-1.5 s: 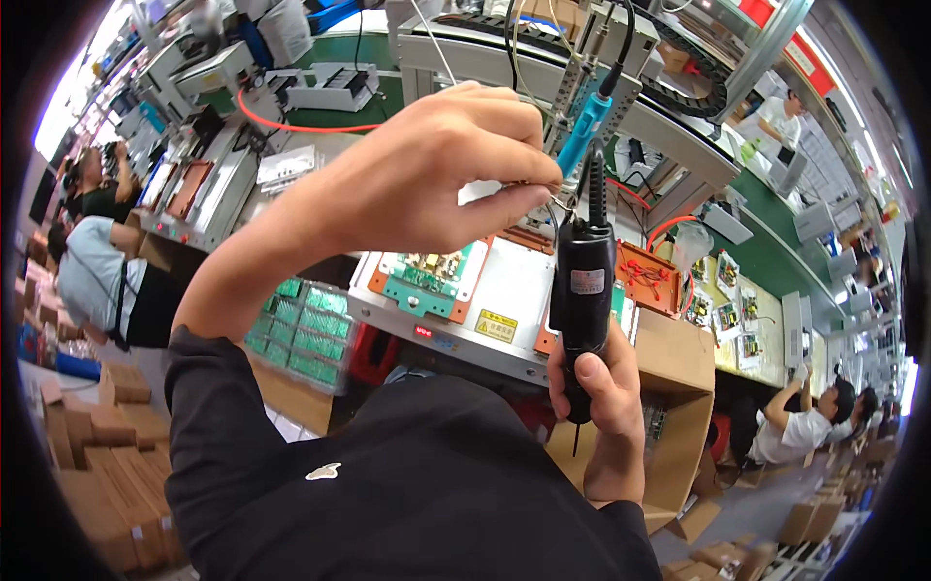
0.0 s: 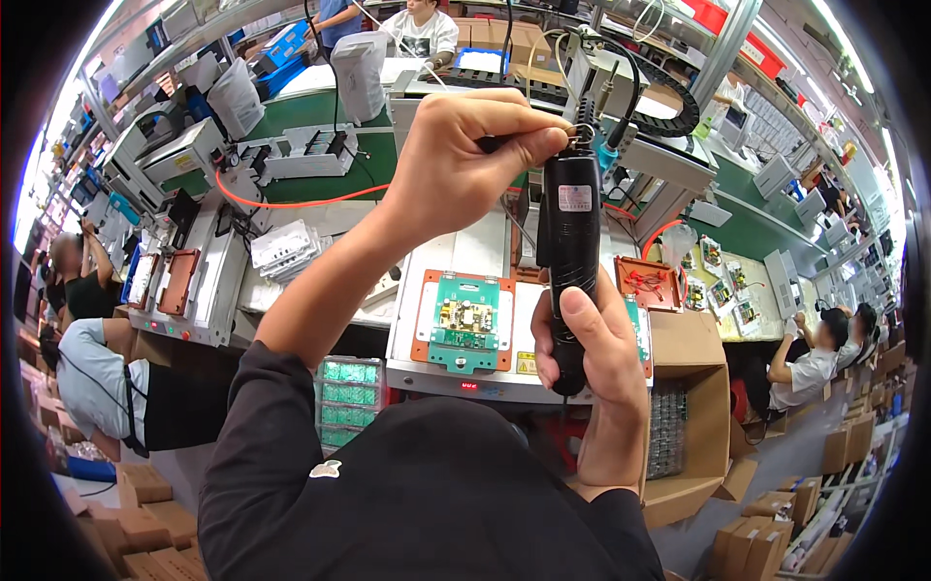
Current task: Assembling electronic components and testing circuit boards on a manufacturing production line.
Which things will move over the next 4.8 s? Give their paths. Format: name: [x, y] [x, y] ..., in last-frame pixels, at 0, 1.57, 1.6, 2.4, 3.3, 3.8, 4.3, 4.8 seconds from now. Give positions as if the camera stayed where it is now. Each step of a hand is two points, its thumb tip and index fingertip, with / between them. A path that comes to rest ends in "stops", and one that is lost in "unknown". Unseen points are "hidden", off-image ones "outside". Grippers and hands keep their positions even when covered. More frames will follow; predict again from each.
black electric screwdriver: [572, 247] [766, 388] [766, 381] [665, 307] [757, 299] [776, 363] [769, 368] [766, 376]
left hand: [554, 139]/[561, 131] [645, 355]/[658, 332] [638, 356]/[648, 335] [593, 352]/[599, 338] [377, 250]/[374, 251] [425, 249]/[422, 250] [391, 268]/[385, 276] [392, 274]/[380, 280]
right hand: [570, 286]/[547, 269] [744, 429]/[735, 395] [742, 418]/[730, 385] [694, 276]/[635, 291] [792, 277]/[745, 275] [821, 340]/[760, 332] [822, 350]/[759, 338] [820, 361]/[757, 340]

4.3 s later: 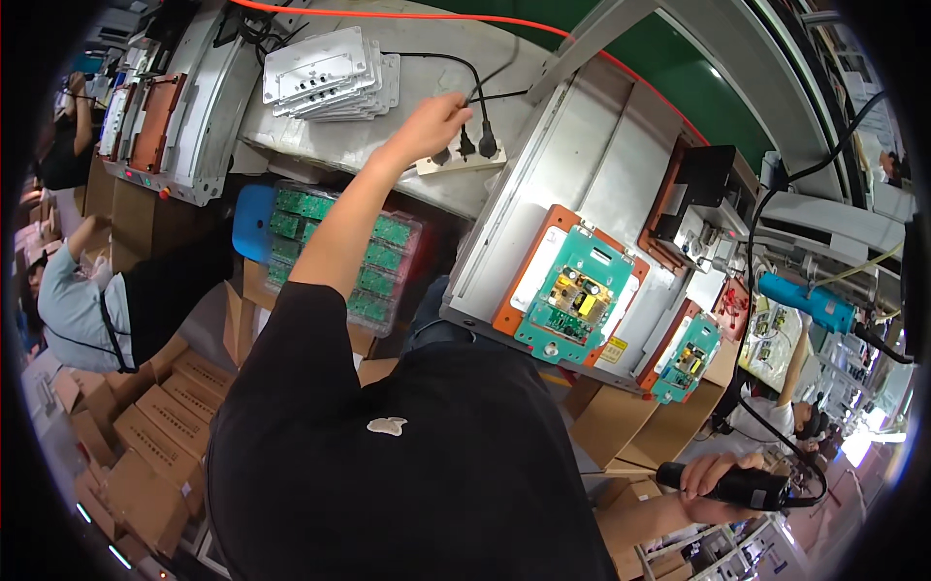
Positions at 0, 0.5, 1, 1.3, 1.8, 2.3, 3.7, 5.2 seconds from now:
black electric screwdriver: [732, 484] [726, 487] [723, 491] [721, 496] [719, 502] [720, 513] [767, 429] [750, 402]
left hand: [473, 112]/[460, 117] [466, 113]/[450, 114] [462, 114]/[447, 113] [456, 135]/[441, 130] [449, 122]/[432, 122] [416, 126]/[408, 118] [559, 165]/[548, 158] [594, 195]/[572, 199]
right hand: [756, 512]/[745, 461] [750, 516]/[742, 461] [742, 519]/[735, 468] [739, 527]/[736, 474] [736, 531]/[735, 479] [739, 549]/[750, 496] [776, 439]/[800, 389] [751, 399]/[768, 372]

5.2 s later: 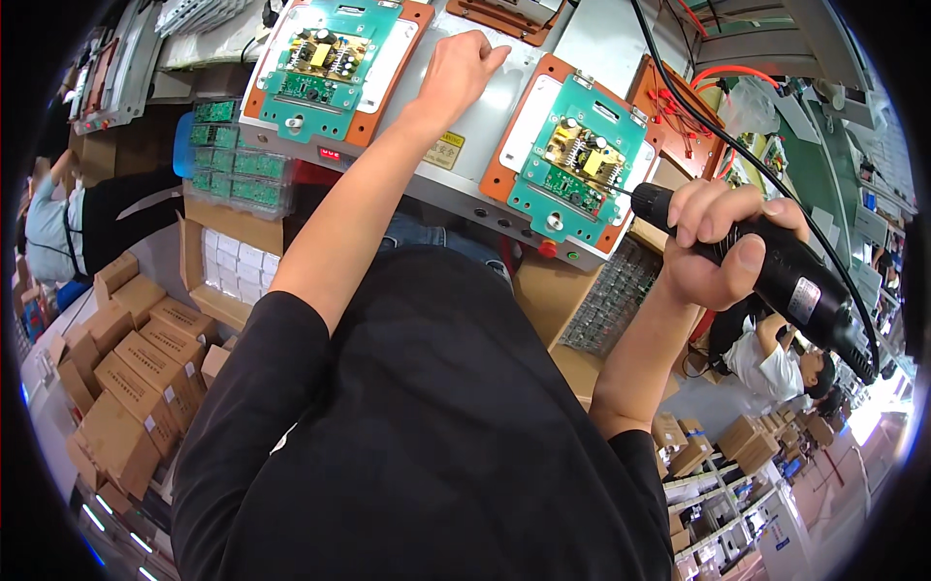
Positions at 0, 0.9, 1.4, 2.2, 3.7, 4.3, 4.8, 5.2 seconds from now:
black electric screwdriver: [756, 259] [733, 204] [785, 328] [764, 404] [746, 188] [747, 276] [708, 269] [716, 310]
left hand: [504, 48]/[482, 60] [525, 147]/[535, 118] [525, 193]/[542, 157] [545, 281]/[585, 264] [498, 57]/[493, 39] [472, 58]/[486, 54] [441, 50]/[443, 48] [427, 36]/[426, 32]
right hand: [757, 250]/[777, 199] [685, 174]/[710, 145] [798, 347]/[851, 310] [761, 450]/[848, 411] [686, 142]/[727, 131] [693, 221]/[738, 224] [661, 220]/[698, 227] [654, 260]/[699, 252]

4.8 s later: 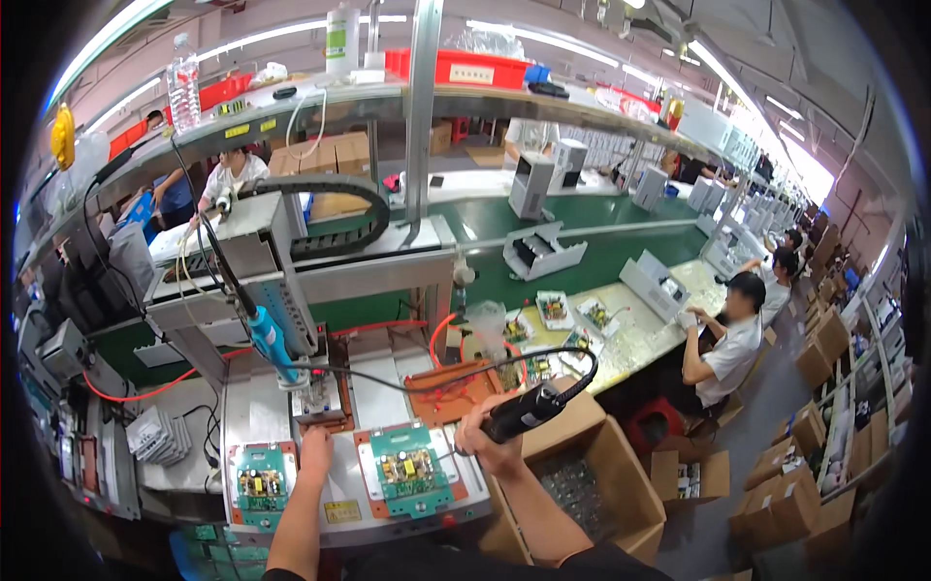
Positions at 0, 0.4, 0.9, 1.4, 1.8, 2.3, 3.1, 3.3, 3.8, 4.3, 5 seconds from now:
black electric screwdriver: [516, 415] [525, 428] [578, 408] [569, 400] [571, 401] [559, 376] [554, 339] [526, 329] [459, 345] [453, 350] [465, 279]
left hand: [327, 437]/[327, 435] [310, 434]/[309, 432] [342, 421]/[337, 428] [434, 473]/[427, 467] [445, 479]/[438, 478] [432, 455]/[427, 449] [436, 466]/[420, 440] [426, 465]/[411, 438] [437, 484]/[427, 459] unknown
right hand: [464, 431]/[482, 411] [461, 453]/[472, 426] [543, 421]/[556, 379] [571, 422]/[565, 311] [548, 435]/[532, 359] [528, 403]/[523, 327] [501, 371]/[505, 268] [466, 354]/[476, 280] [409, 377]/[416, 321] [402, 384]/[411, 344] [417, 418]/[370, 283]

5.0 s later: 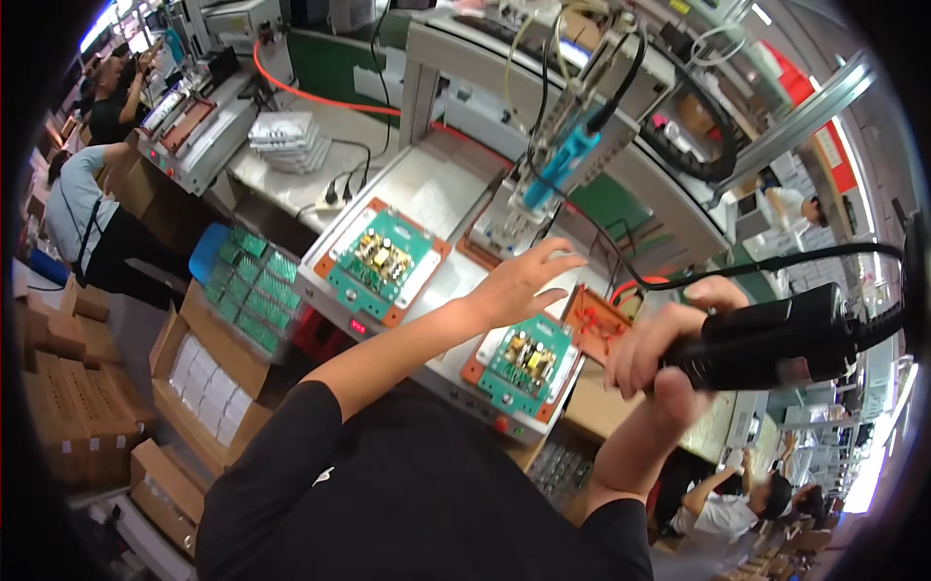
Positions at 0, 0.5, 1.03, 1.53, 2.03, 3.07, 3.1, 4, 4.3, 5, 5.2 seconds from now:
black electric screwdriver: [756, 344] [586, 208] outside outside hidden hidden hidden hidden hidden hidden hidden
green hinged fixture lid: [525, 363] [525, 363] [525, 363] [525, 363] [525, 363] [489, 348] [500, 346] [563, 259] stops
circuit board in white housing: [528, 360] [528, 360] [528, 360] [528, 360] [528, 360] [528, 360] [528, 360] [500, 340] [416, 355] [436, 340] [434, 341]
left hand: [561, 295]/[581, 258] [448, 136]/[464, 141] [408, 191]/[425, 151] [359, 301]/[367, 286] [395, 335]/[407, 331] [401, 351]/[421, 336] [401, 350]/[420, 335] [421, 399]/[433, 368] [391, 365]/[398, 333] [419, 356]/[418, 320] [418, 360]/[416, 323]
right hand: [661, 376]/[695, 268] [520, 266]/[555, 197] outside outside [646, 313]/[659, 290] [471, 412]/[490, 411] [491, 402]/[508, 401] [540, 330]/[538, 323] [566, 310]/[567, 302] [548, 259]/[553, 266] [556, 253]/[567, 262]

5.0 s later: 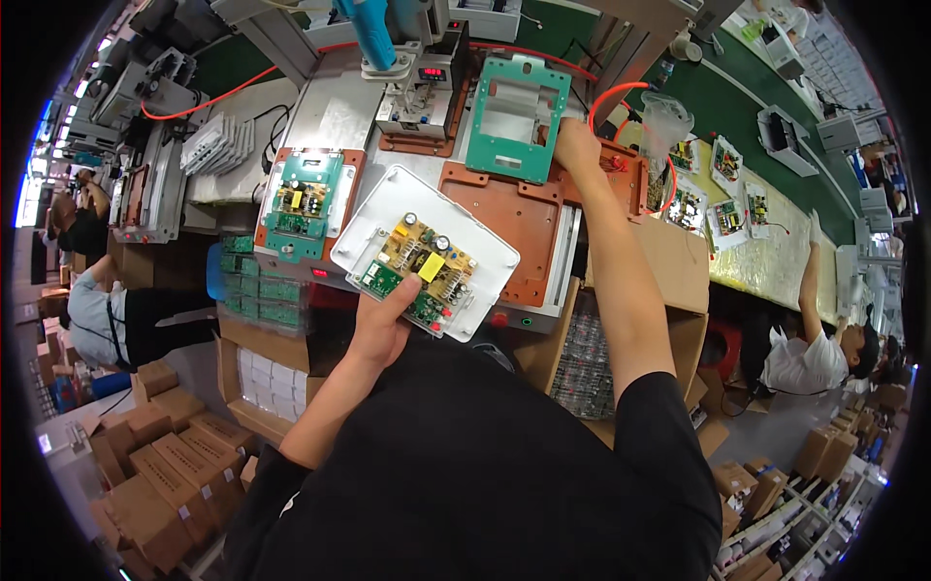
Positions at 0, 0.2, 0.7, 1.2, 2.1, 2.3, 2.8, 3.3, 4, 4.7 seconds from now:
circuit board in white housing: [425, 256] [421, 257] [394, 232] [391, 233] [563, 294] [623, 314] [689, 303] hidden hidden hidden
red wire with connectors: hidden hidden [666, 128] [486, 219] [601, 326] [644, 339] [696, 322] hidden hidden hidden
left hand: [415, 278]/[411, 240] [415, 283]/[410, 243] [418, 260]/[406, 219] [440, 281]/[424, 239] [510, 287]/[512, 261] [545, 302]/[544, 291] [460, 318]/[471, 297] [486, 332]/[496, 307] [358, 272]/[350, 254] [371, 294]/[347, 263]
right hand: [550, 125]/[560, 131] [556, 117]/[574, 123] [659, 120]/[645, 107] [493, 234]/[495, 216] [591, 318]/[571, 289] [610, 345]/[608, 319] [664, 326]/[669, 319] [757, 284]/[742, 265] [707, 275]/[707, 255] [632, 319]/[630, 302]

